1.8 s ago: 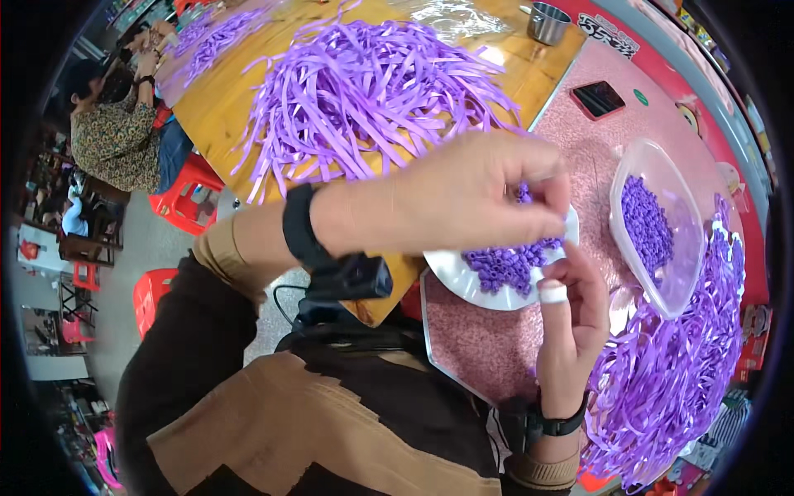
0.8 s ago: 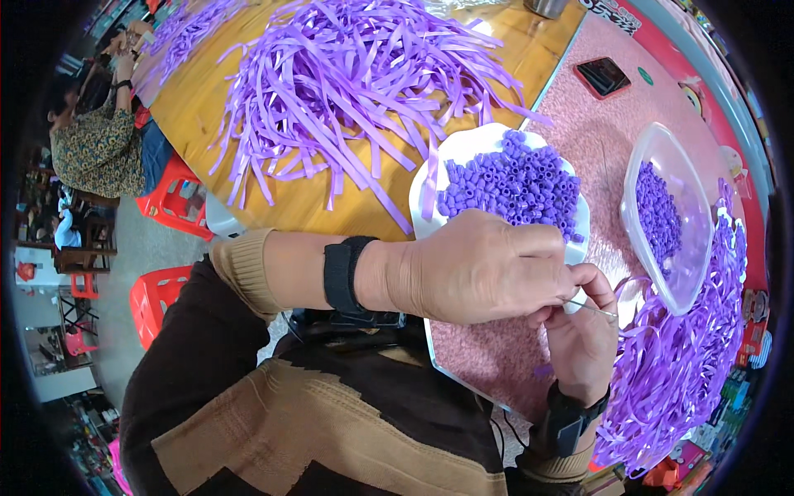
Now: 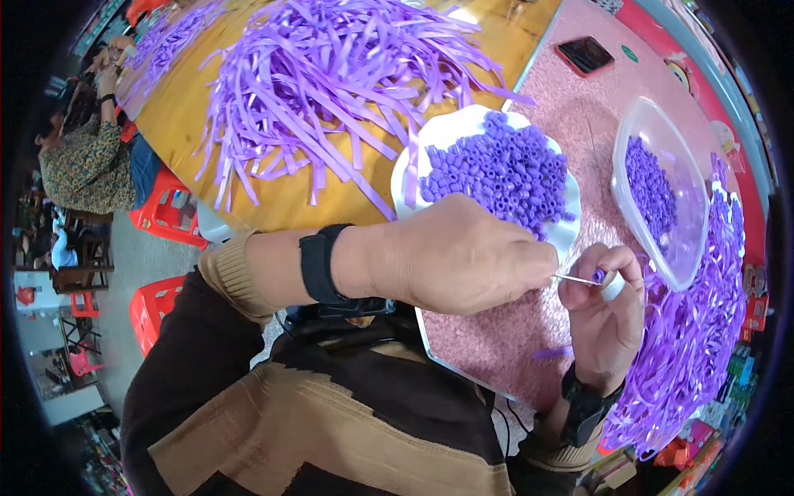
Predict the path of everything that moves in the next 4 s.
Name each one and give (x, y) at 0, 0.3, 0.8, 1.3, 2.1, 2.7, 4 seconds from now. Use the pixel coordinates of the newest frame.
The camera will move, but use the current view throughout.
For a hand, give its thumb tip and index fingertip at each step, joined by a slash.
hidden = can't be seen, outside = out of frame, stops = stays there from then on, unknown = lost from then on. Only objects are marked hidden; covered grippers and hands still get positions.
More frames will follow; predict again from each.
thin metal threading needle: (574, 279) (566, 259) (572, 267) (563, 263) (562, 264) (567, 260) (586, 252)
purple tube bead: (599, 275) (597, 258) (604, 270) (586, 267) (573, 265) (577, 263) hidden
left hand: (517, 286)/(532, 273) (521, 266)/(530, 252) (520, 269)/(532, 255) (512, 274)/(531, 258) (527, 281)/(547, 263) (547, 255)/(542, 261) (514, 264)/(569, 238)
right hand: (614, 272)/(604, 266) (615, 258)/(602, 243) (618, 271)/(609, 262) (590, 274)/(595, 258) (667, 215)/(673, 210) (669, 192)/(667, 196) (625, 257)/(604, 236)

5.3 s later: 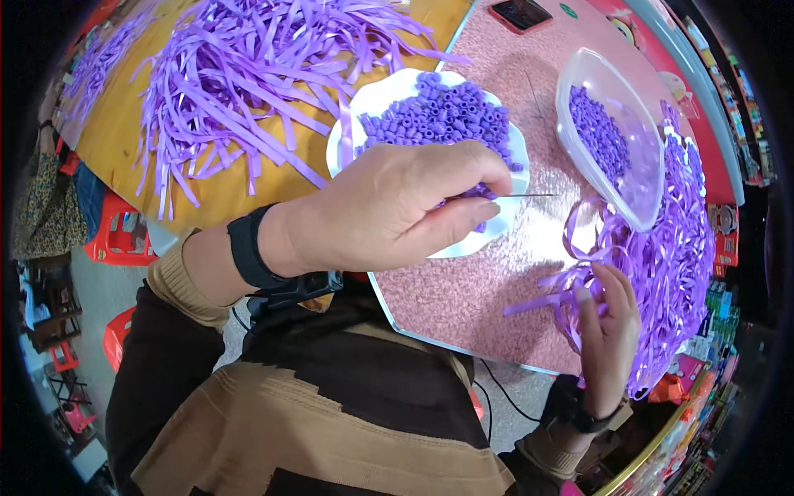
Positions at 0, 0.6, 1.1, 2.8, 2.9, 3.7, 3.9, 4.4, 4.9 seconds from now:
thin metal threading needle: (524, 196) (530, 230) (483, 263) (536, 215) (514, 214) hidden hidden hidden hidden
purple tube bead: (486, 193) (495, 228) hidden (491, 215) (490, 210) hidden hidden hidden hidden
purple satin ribbon: (546, 301) (523, 289) (514, 304) (483, 292) (483, 292) (501, 293) (499, 292) (493, 292) (489, 291)
left hand: (482, 214)/(502, 188) (482, 248)/(500, 229) (487, 293)/(491, 288) (478, 233)/(496, 207) (478, 230)/(495, 205) (454, 230)/(529, 205) (460, 228)/(528, 201) (465, 228)/(527, 208) (461, 234)/(533, 198)
right hand: (590, 291)/(598, 275) (500, 316)/(503, 307) (553, 311)/(555, 305) (504, 230)/(497, 202) (504, 232)/(498, 206) (558, 220)/(556, 210) (556, 217)/(550, 208) stops

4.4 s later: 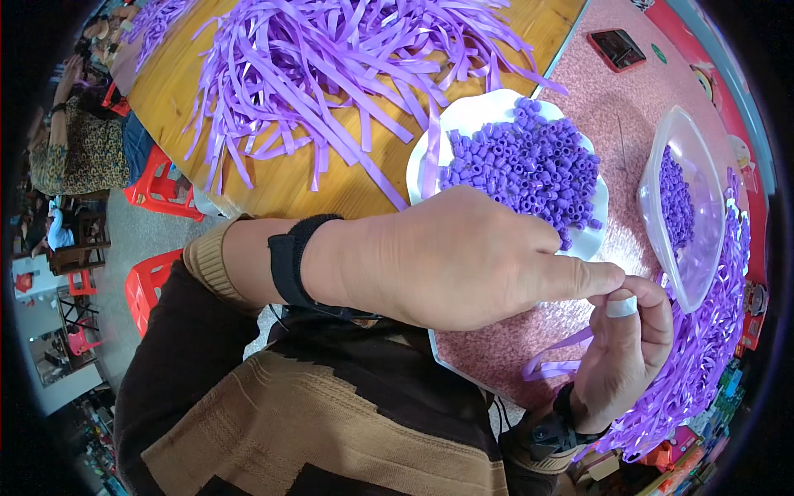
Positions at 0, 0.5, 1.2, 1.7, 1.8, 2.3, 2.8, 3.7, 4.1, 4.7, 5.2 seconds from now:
thin metal threading needle: hidden hidden (611, 283) hidden hidden hidden hidden hidden hidden (492, 346) (474, 344)
purple tube bead: hidden hidden hidden hidden hidden hidden hidden (582, 292) (561, 310) hidden hidden
purple satin ribbon: (546, 351) (543, 349) (547, 341) (555, 338) (554, 337) (550, 336) (534, 351) (534, 347) (520, 356) (506, 405) (504, 409)
left hand: (542, 287)/(605, 282) (535, 289)/(615, 277) (536, 289)/(605, 276) (556, 297)/(603, 275) (556, 303)/(613, 278) (556, 295)/(606, 278) (566, 295)/(592, 284) (557, 299)/(517, 259) (537, 322)/(524, 292) (470, 348)/(430, 335) (412, 348)/(400, 322)
right hand: (625, 289)/(620, 276) (622, 294)/(623, 277) (623, 296)/(625, 277) (625, 292)/(627, 270) (618, 323)/(627, 298) (633, 278)/(620, 267) (610, 294)/(611, 265) (572, 309)/(595, 273) (552, 321)/(559, 297) (517, 357)/(529, 333) (499, 363)/(501, 342)

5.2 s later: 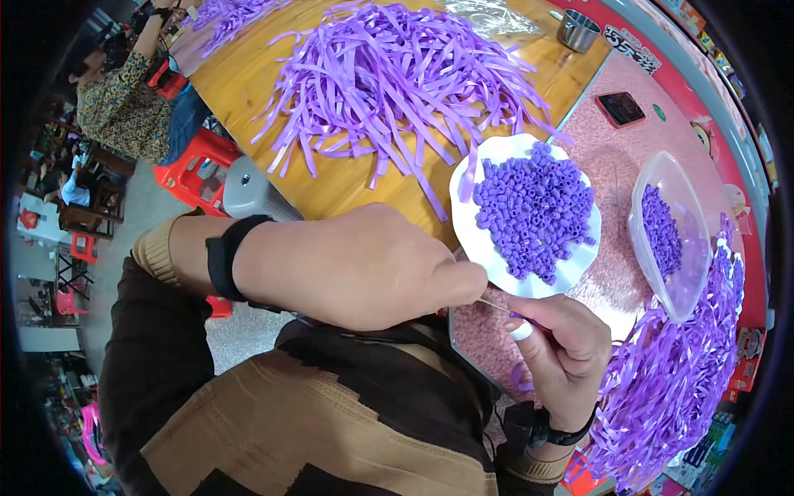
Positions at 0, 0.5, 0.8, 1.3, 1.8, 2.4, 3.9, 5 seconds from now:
thin metal threading needle: (495, 306) (470, 317) (493, 308) (459, 326) (435, 304) (404, 277) (308, 201) hidden
purple tube bead: hidden hidden hidden (485, 331) (483, 329) (433, 281) hidden hidden
purple satin ribbon: (519, 370) (508, 381) (509, 377) (501, 378) (489, 333) (493, 297) (458, 245) (504, 283)
left hand: (444, 306)/(436, 286) (438, 322)/(420, 317) (441, 304)/(460, 290) (434, 328)/(413, 338) (426, 322)/(417, 313) (373, 281)/(361, 296) (289, 210)/(283, 218) (316, 73)/(324, 67)
right hand: (513, 331)/(516, 308) (497, 333)/(500, 312) (512, 326)/(514, 304) (472, 345)/(481, 319) (478, 344)/(486, 317) (543, 324)/(554, 311) (649, 320)/(640, 308) (633, 284)/(618, 321)

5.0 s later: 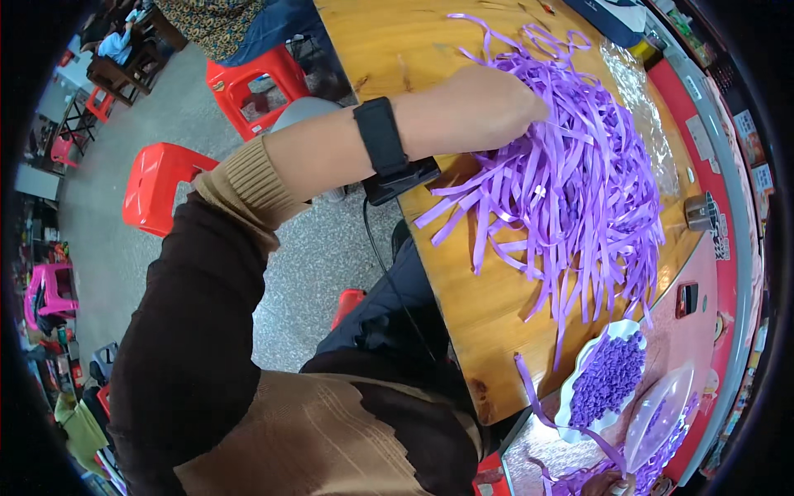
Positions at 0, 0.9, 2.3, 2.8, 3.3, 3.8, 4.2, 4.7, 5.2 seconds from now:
thin metal threading needle: hidden (540, 32) hidden (582, 180) (567, 213) (646, 270) (668, 336) (662, 312) (664, 397)
purple ribbon with beaded ends: hidden (532, 72) (673, 146) (635, 273) (593, 325) (599, 344) (585, 385) (586, 456) (589, 463)
left hand: (519, 119)/(527, 116) (534, 72)/(557, 73) (665, 64)/(655, 191) (558, 233)/(522, 225) (545, 278)/(525, 274) (607, 359)/(601, 346) (643, 402)/(650, 398) (628, 339)/(633, 345) (645, 417)/(639, 411)
right hand: (633, 474)/(612, 483) (627, 467)/(612, 474) (679, 231)/(623, 143) (684, 415)/(674, 395) (657, 484)/(651, 486) outside (623, 495)/outside (635, 481)/(646, 463) (628, 476)/(633, 452)

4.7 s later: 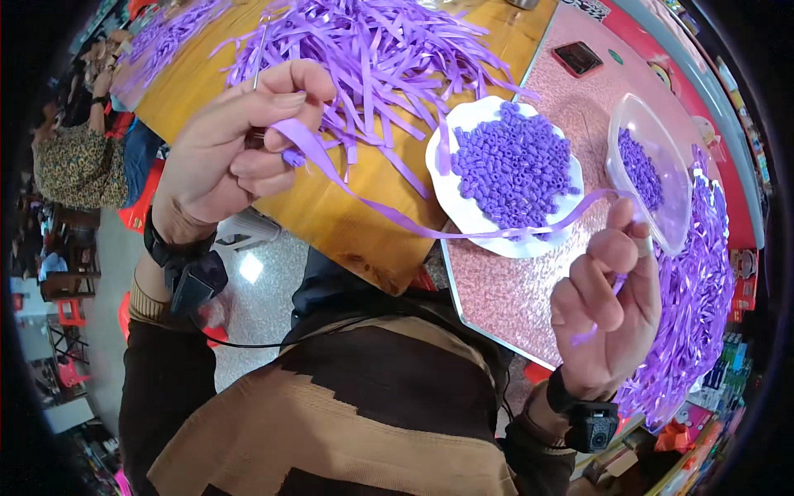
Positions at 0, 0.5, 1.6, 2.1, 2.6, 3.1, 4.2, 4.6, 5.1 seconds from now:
thin metal threading needle: (259, 60) (288, 75) (560, 124) (553, 127) (546, 130) (532, 119) hidden hidden (116, 159)
purple ribbon with beaded ends: (440, 234) (460, 241) (587, 207) (561, 199) (520, 229) (527, 232) (544, 295) (492, 274) (247, 232)
left hand: (285, 98)/(324, 93) (337, 107)/(371, 116) (590, 170)/(598, 171) (569, 204)/(589, 180) (571, 177)/(593, 174) (566, 176)/(581, 174) (528, 323)/(514, 323) (456, 254)/(441, 261) (150, 166)/(184, 172)
right hand: (653, 239)/(620, 193) (637, 241)/(581, 196) (557, 247)/(578, 218) (568, 236)/(584, 218) (645, 213)/(608, 163) (650, 221)/(609, 167) (539, 328)/(490, 349) (615, 296)/(582, 312) (630, 213)/(602, 205)

